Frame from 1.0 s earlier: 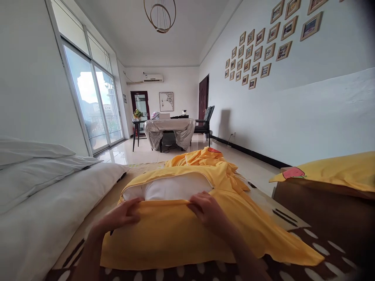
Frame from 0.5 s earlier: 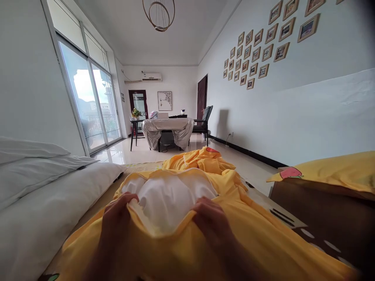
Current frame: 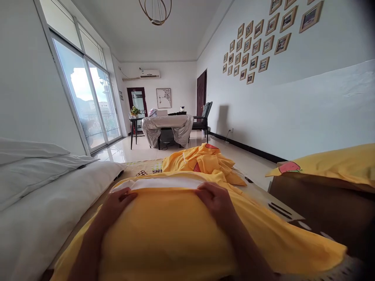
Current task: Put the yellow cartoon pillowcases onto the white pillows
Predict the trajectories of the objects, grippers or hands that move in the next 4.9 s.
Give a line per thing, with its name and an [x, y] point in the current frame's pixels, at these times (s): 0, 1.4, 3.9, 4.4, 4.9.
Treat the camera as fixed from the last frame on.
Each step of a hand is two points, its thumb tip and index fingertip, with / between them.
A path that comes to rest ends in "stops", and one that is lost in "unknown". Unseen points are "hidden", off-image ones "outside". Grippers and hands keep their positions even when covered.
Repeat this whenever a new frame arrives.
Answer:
yellow cartoon pillowcase: [170, 226] [176, 170] [185, 182] [180, 188] [184, 186]
white pillow: [164, 185] [168, 219] [168, 230] [179, 228] [170, 225]
left hand: [136, 192]/[128, 201] [88, 200]/[98, 196] [145, 204]/[151, 199] [167, 226]/[173, 224] [156, 212]/[164, 206]
right hand: [193, 191]/[197, 197] [235, 190]/[228, 193] [159, 220]/[152, 208] unknown

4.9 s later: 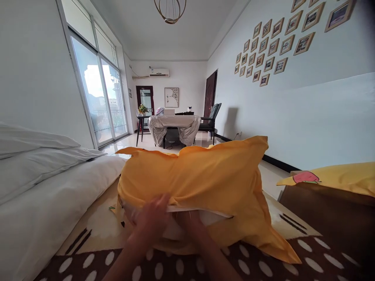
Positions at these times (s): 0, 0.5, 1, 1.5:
yellow cartoon pillowcase: [190, 187] [187, 183] [188, 176] [188, 175]
white pillow: [175, 226] [174, 223] [179, 217] [173, 217]
left hand: [161, 212]/[169, 206] [155, 204]/[158, 200] [151, 195]/[156, 190] [135, 190]/[137, 185]
right hand: [167, 204]/[167, 198] [199, 222]/[193, 200] [217, 194]/[207, 180] [206, 188]/[207, 175]

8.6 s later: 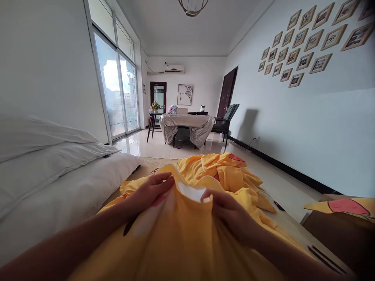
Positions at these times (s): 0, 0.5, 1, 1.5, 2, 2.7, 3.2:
yellow cartoon pillowcase: [179, 230] [186, 241] [184, 213] [187, 256] [189, 237] [182, 246] [190, 215]
white pillow: [191, 193] [185, 210] [181, 170] [190, 209] hidden hidden [170, 262]
right hand: [205, 197]/[205, 206] [247, 230]/[248, 229] [241, 178]/[252, 188] [244, 209]/[246, 212] [267, 163]/[279, 177] [252, 181]/[275, 188] outside

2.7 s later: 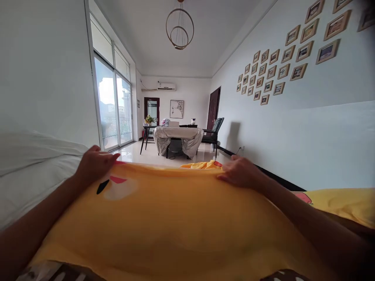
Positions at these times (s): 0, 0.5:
yellow cartoon pillowcase: [170, 219] [178, 209]
right hand: [215, 174]/[232, 178] [220, 251]/[222, 251]

